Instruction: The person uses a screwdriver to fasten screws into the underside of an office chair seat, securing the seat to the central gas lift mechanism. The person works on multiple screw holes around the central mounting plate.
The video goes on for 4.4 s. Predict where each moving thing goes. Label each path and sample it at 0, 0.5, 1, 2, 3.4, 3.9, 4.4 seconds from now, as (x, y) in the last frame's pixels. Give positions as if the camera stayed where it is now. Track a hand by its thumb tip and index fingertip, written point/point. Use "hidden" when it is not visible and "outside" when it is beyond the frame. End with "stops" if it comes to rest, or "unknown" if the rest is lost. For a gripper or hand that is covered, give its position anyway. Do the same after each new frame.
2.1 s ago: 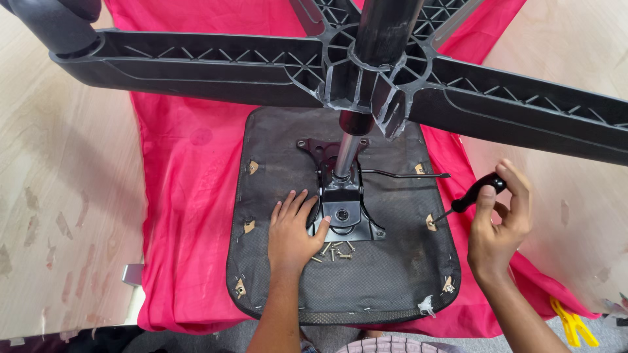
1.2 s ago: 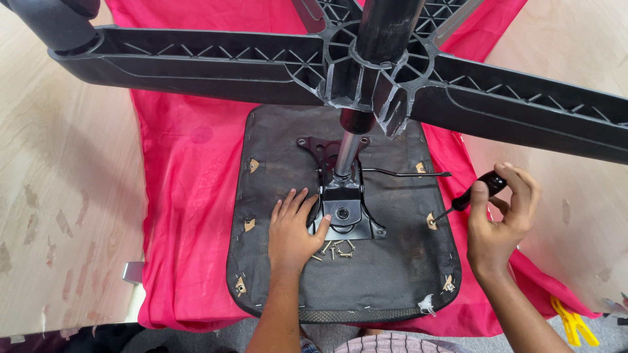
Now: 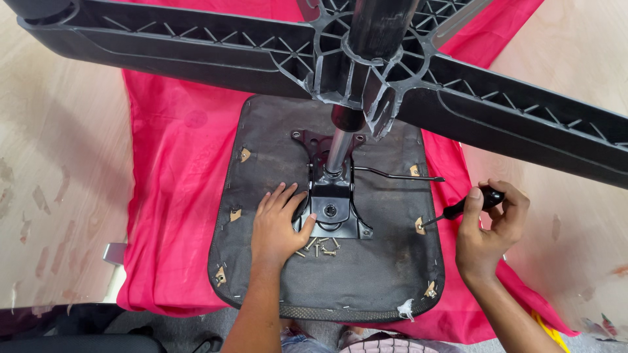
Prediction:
black-handled screwdriver: (462, 207) (454, 200) (447, 197) (447, 196) (442, 199) (449, 201) (452, 202)
small metal screw: (420, 227) (417, 223) (416, 222) (412, 225) stops
right hand: (475, 191)/(491, 187) (472, 184)/(482, 171) (460, 175)/(469, 167) (466, 181)/(477, 160) (458, 176)/(472, 161) (472, 184)/(488, 169) (481, 191)/(488, 173)

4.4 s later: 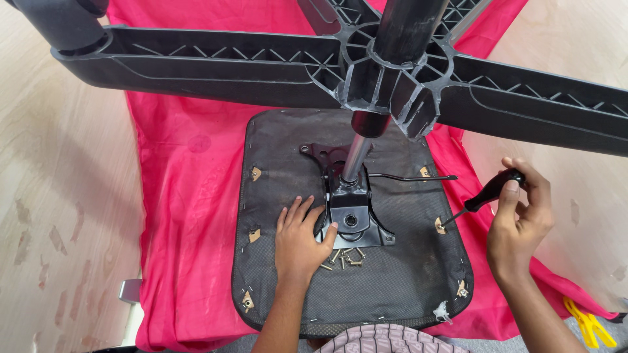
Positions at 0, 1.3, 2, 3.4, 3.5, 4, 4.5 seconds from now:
right hand: (510, 186)/(514, 168) (495, 181)/(505, 165) (503, 187)/(523, 165) (501, 180)/(506, 167) (493, 188)/(506, 175) (493, 182)/(507, 166) (499, 182)/(516, 159)

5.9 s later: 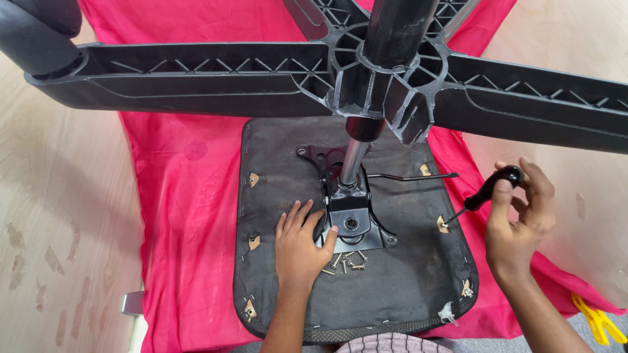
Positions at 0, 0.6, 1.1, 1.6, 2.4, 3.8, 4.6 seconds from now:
right hand: (501, 181)/(516, 166) (501, 181)/(518, 164) (492, 176)/(510, 161) (497, 173)/(510, 158) (498, 175)/(515, 161) (498, 171)/(511, 158) (494, 165)/(505, 150)

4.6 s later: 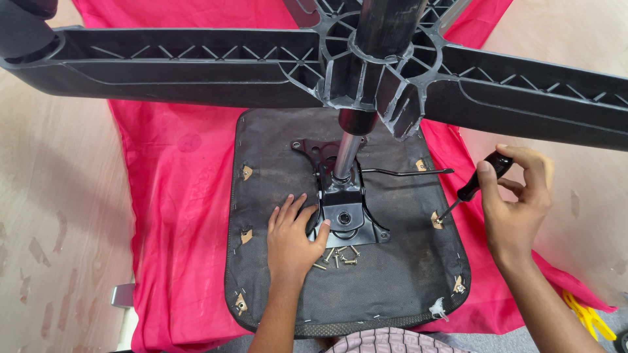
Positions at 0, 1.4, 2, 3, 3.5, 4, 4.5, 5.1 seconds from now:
right hand: (489, 161)/(501, 146) (495, 165)/(509, 152) (504, 168)/(520, 148) (511, 168)/(512, 154) (498, 168)/(510, 155) (499, 168)/(511, 159) (498, 170)/(517, 158) (505, 175)/(507, 162)

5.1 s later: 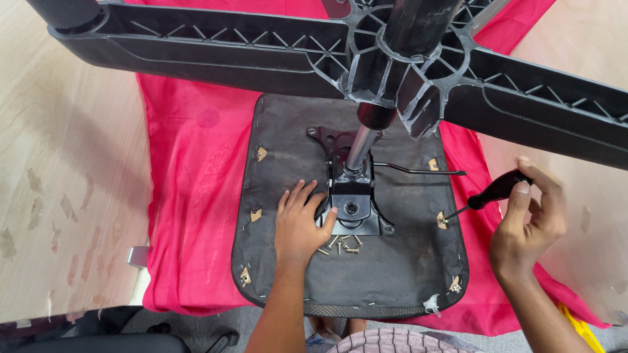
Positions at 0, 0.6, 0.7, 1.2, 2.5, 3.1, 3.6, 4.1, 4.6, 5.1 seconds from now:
black-handled screwdriver: (486, 197) (479, 193) (481, 189) (488, 193) (489, 193) (491, 190) (494, 187) (495, 189) (492, 194) (491, 194)
right hand: (518, 181)/(522, 168) (499, 173)/(508, 162) (505, 173)/(521, 158) (522, 175)/(525, 162) (508, 182)/(526, 165) (508, 170)/(524, 157) (517, 173)/(529, 153) (517, 176)/(524, 159) (511, 178)/(527, 162) (508, 174)/(527, 160)

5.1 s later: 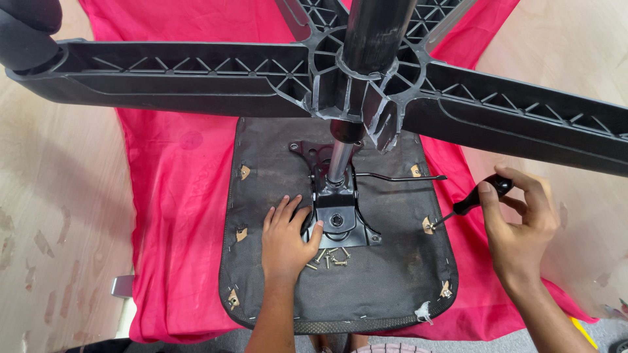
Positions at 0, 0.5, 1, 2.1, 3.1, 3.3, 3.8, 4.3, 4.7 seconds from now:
black-handled screwdriver: (471, 201) (472, 197) (493, 203) hidden hidden hidden hidden (423, 205) (425, 212)
small metal screw: (431, 227) (431, 222) (429, 223) (428, 219) (363, 249) (348, 263) stops
right hand: (486, 181)/(502, 166) (492, 187)/(503, 170) (538, 186)/(532, 179) (420, 218)/(437, 221) (368, 252)/(369, 243) (350, 269)/(349, 257) (361, 249)/(357, 230) (414, 188)/(426, 175) (417, 200)/(433, 185)

